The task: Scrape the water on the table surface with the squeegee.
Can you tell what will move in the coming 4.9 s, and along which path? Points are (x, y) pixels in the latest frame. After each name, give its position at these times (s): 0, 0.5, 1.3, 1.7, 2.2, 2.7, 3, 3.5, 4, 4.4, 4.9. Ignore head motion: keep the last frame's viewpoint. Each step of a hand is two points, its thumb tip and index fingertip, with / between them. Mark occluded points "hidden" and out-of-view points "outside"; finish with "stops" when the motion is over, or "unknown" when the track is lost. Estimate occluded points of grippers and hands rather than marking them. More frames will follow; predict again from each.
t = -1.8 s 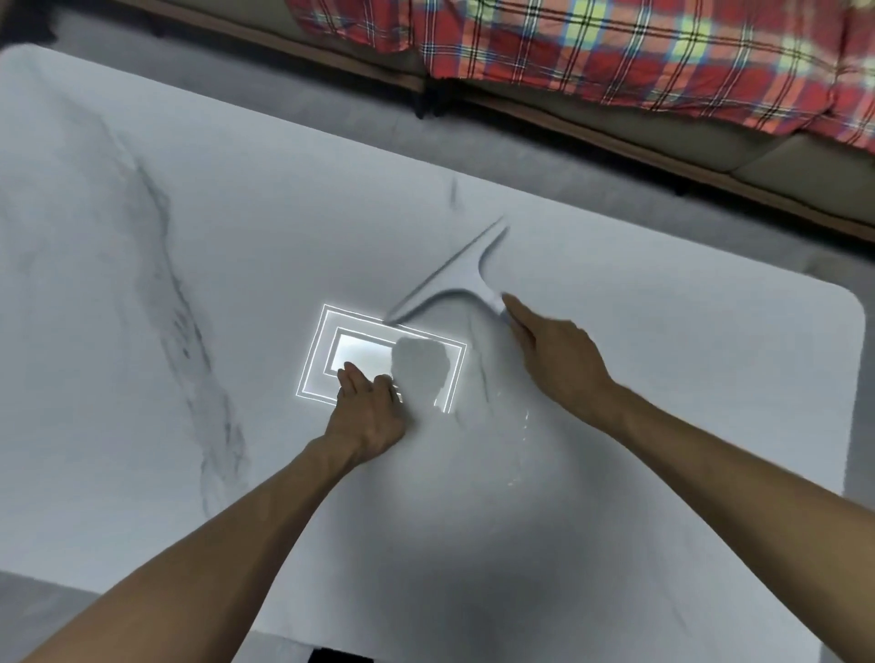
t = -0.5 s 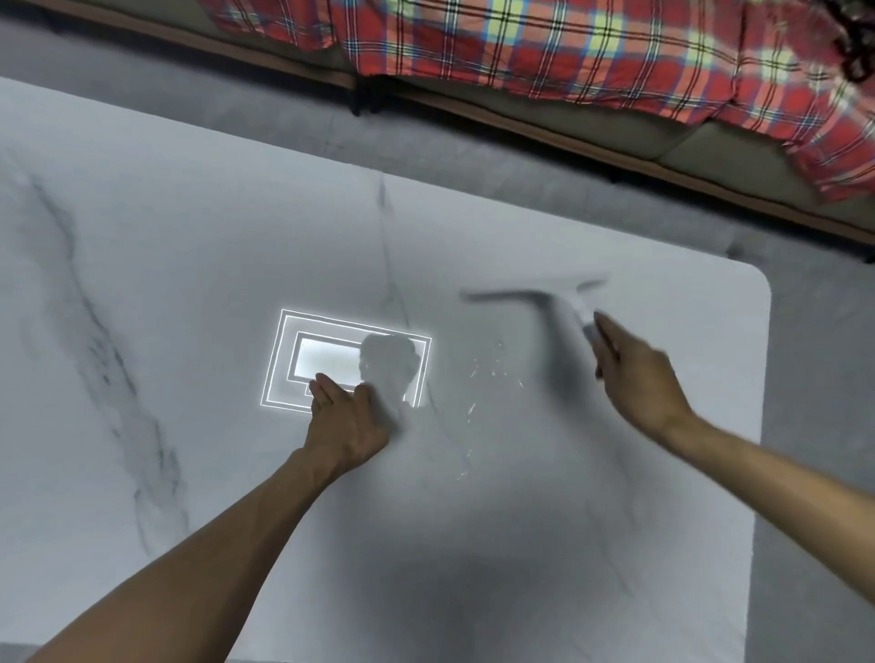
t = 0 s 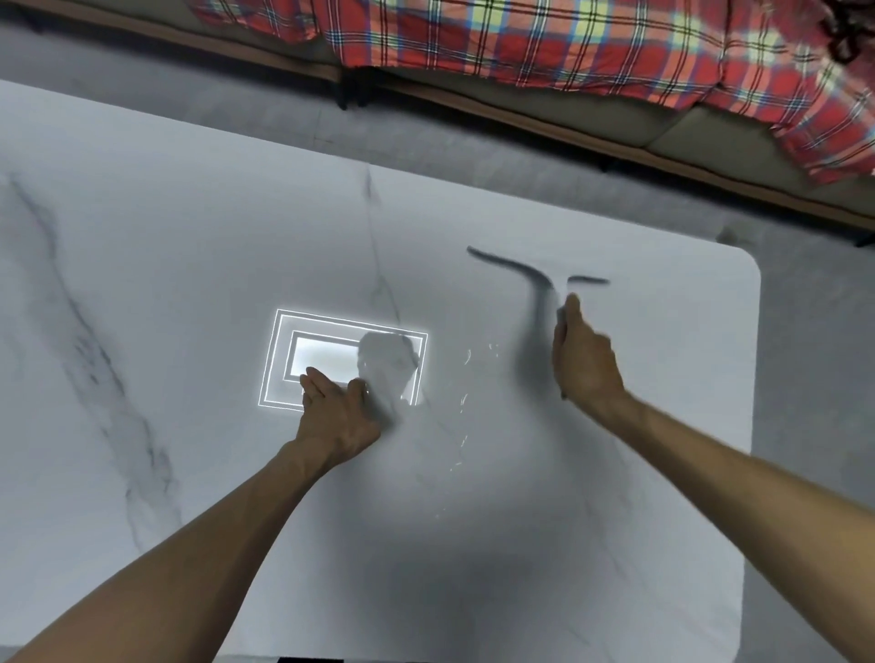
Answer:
white squeegee with gray handle: (559, 279) (591, 280) (569, 417) (424, 587) (317, 593) (537, 519) (592, 524) outside (554, 639) outside (573, 641)
left hand: (350, 411)/(350, 387) (341, 421)/(338, 399) (349, 507)/(342, 475) (276, 542)/(277, 525) (243, 605)/(241, 585) (346, 594)/(346, 561) (359, 590)/(359, 577) (290, 639)/(287, 620) (342, 650)/(335, 618) (333, 655)/(335, 628) outside/(429, 642)
right hand: (564, 335)/(571, 303) (590, 308)/(597, 288) (640, 460)/(617, 424) (506, 603)/(478, 549) (387, 571)/(368, 547) (611, 559)/(588, 527) (665, 580)/(644, 542) outside/(404, 654) outside/(596, 629) outside (644, 637)/(612, 611)

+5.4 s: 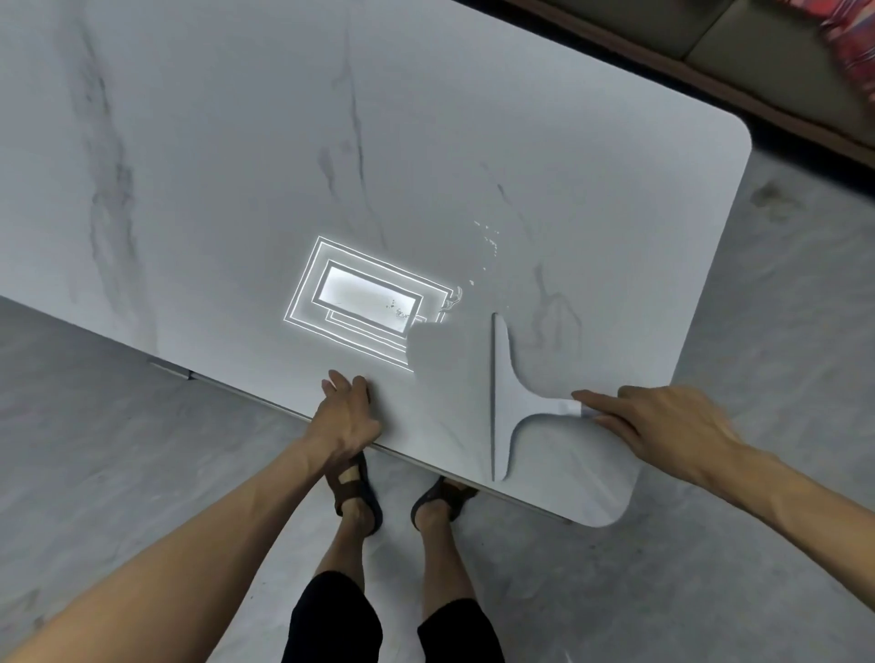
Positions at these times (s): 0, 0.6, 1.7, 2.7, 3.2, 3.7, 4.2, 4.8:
white squeegee with gray handle: (524, 403) (357, 422) (568, 62) (597, 111) (608, 134) (689, 89) (644, 226) (723, 140)
left hand: (355, 429)/(356, 403) (279, 406)/(284, 385) (383, 252)/(378, 263) unknown
right hand: (591, 417)/(566, 394) (409, 392)/(389, 384) (584, 89)/(579, 88) (642, 145)/(635, 130) (627, 189)/(633, 169) (700, 110)/(687, 122) (667, 266)/(659, 251) (719, 179)/(721, 177)

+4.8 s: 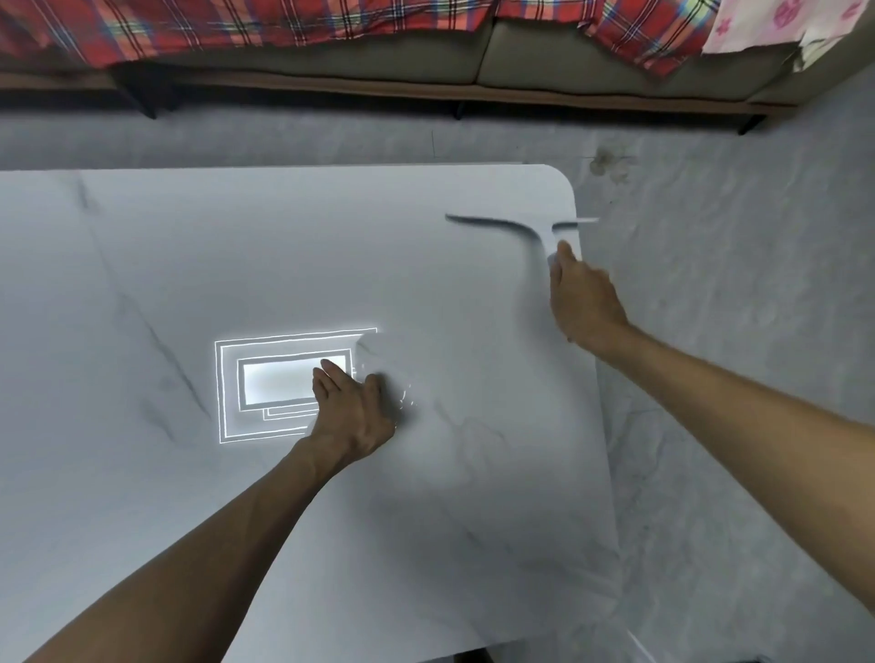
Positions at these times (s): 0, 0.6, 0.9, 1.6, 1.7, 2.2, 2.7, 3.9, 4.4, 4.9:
white squeegee with gray handle: (544, 232) (566, 242) (549, 313) (496, 276) (444, 316) (474, 459) (515, 469) (497, 592) outside (571, 630)
left hand: (384, 401)/(365, 383) (374, 409)/(363, 390) (377, 402)/(358, 394) (343, 591)/(334, 565) (340, 589)/(335, 570) (364, 604)/(357, 580) (334, 617)/(332, 609) (358, 662)/(342, 620) (368, 658)/(359, 646) (485, 656)/(472, 633)
right hand: (558, 275)/(559, 261) (574, 262)/(572, 267) (557, 358)/(561, 330) (494, 309)/(490, 284) (463, 343)/(453, 309) (552, 491)/(524, 455) (581, 510)/(562, 465) (580, 603)/(548, 567) outside/(471, 647) (637, 607)/(604, 584)

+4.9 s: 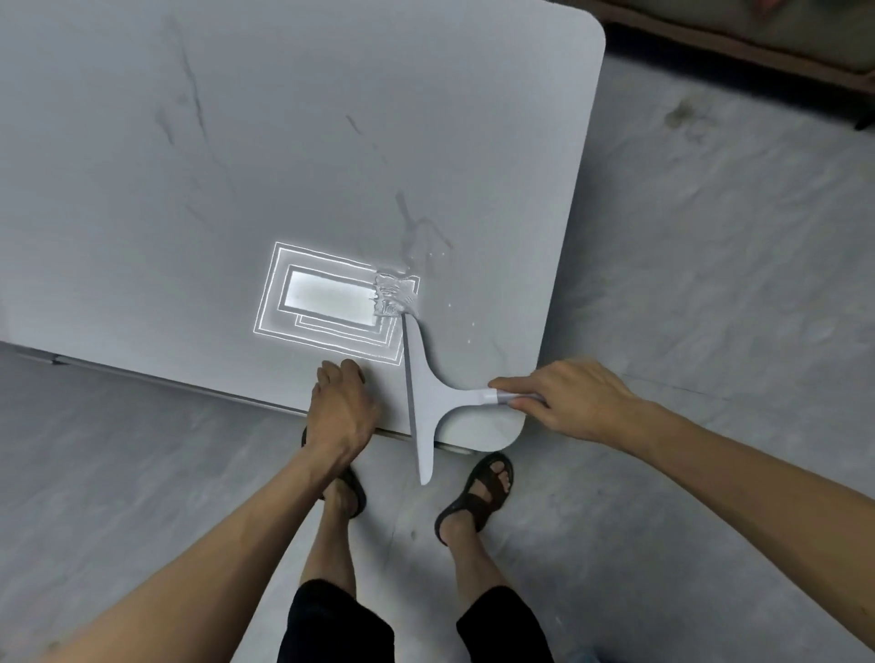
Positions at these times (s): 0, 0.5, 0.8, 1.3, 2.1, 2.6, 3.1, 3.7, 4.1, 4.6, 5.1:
white squeegee with gray handle: (440, 398) (520, 400) (463, 401) (306, 363) (476, 296) (357, 266) (491, 234) (554, 148) (524, 249) (366, 293) (189, 343)
left hand: (358, 403)/(356, 387) (394, 411)/(383, 388) (347, 393)/(344, 378) (290, 393)/(276, 386) (358, 367)/(346, 348) (337, 342)/(321, 333) (389, 369)/(385, 350) (381, 375)/(378, 353) (375, 376)/(375, 356) (278, 396)/(276, 396) (187, 412)/(194, 404)
right hand: (510, 394)/(490, 376) (594, 397)/(569, 377) (533, 395)/(508, 376) (363, 345)/(357, 344) (545, 300)/(529, 285) (411, 255)/(398, 247) (554, 252)/(542, 244) (558, 210)/(557, 165) (535, 295)/(538, 263) (399, 338)/(412, 357) (247, 349)/(252, 342)

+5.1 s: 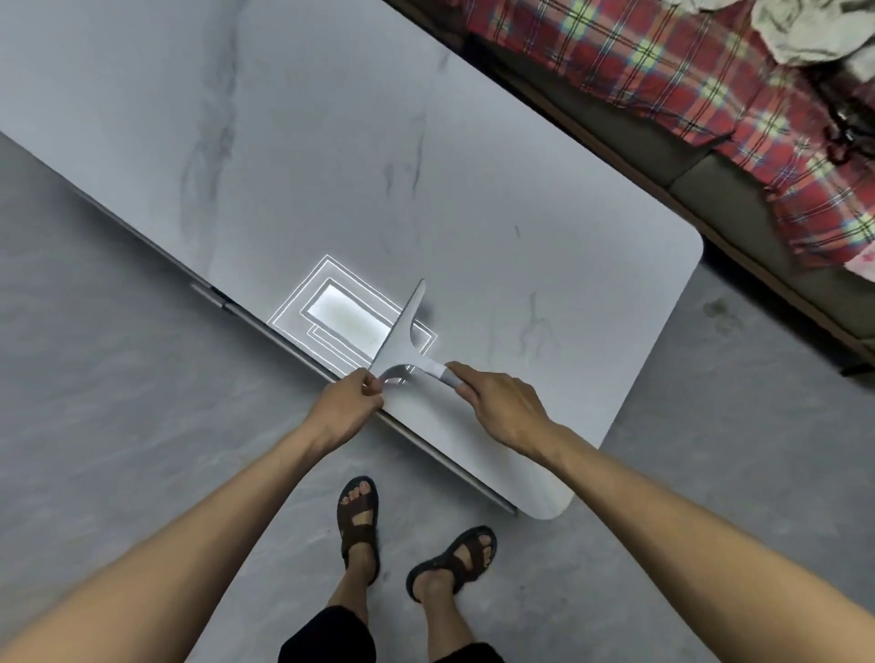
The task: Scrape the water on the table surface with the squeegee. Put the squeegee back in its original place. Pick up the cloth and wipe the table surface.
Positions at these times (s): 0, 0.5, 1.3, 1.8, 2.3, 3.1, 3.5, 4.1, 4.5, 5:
white squeegee with gray handle: (407, 351) (465, 350) (653, 422) outside hidden hidden outside outside outside outside
left hand: (373, 397)/(376, 393) (362, 404)/(361, 396) (512, 473)/(511, 477) outside unknown
right hand: (454, 374)/(444, 368) (509, 369)/(500, 364) (645, 475)/(626, 491) outside unknown

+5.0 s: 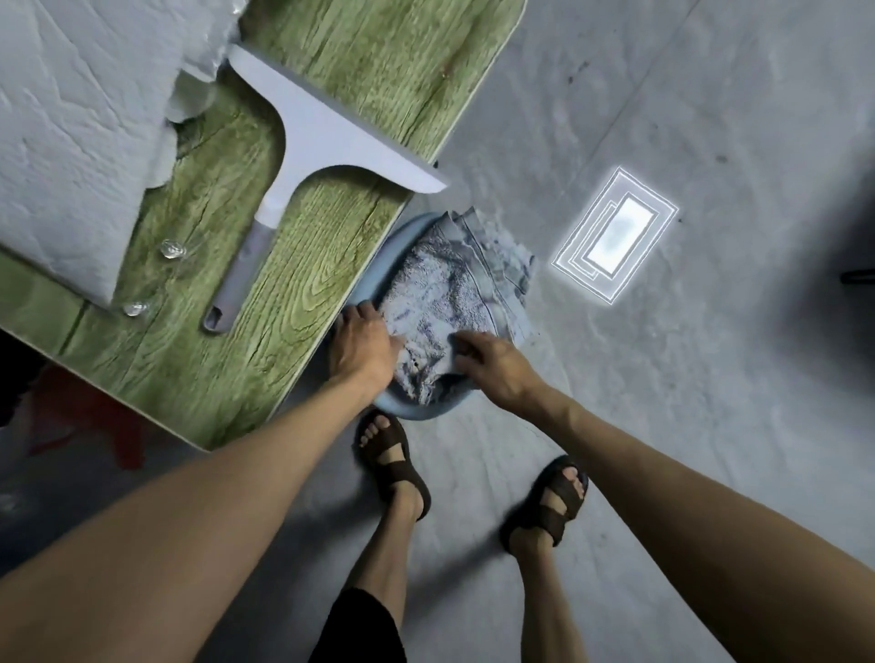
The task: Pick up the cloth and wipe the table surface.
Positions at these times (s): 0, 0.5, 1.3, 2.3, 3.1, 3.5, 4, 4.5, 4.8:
gray-blue cloth: (451, 301) (613, 309) hidden outside outside outside outside outside outside
left hand: (410, 337)/(372, 310) (716, 360)/(703, 268) unknown
right hand: (458, 360)/(453, 339) (821, 236)/(732, 298) unknown

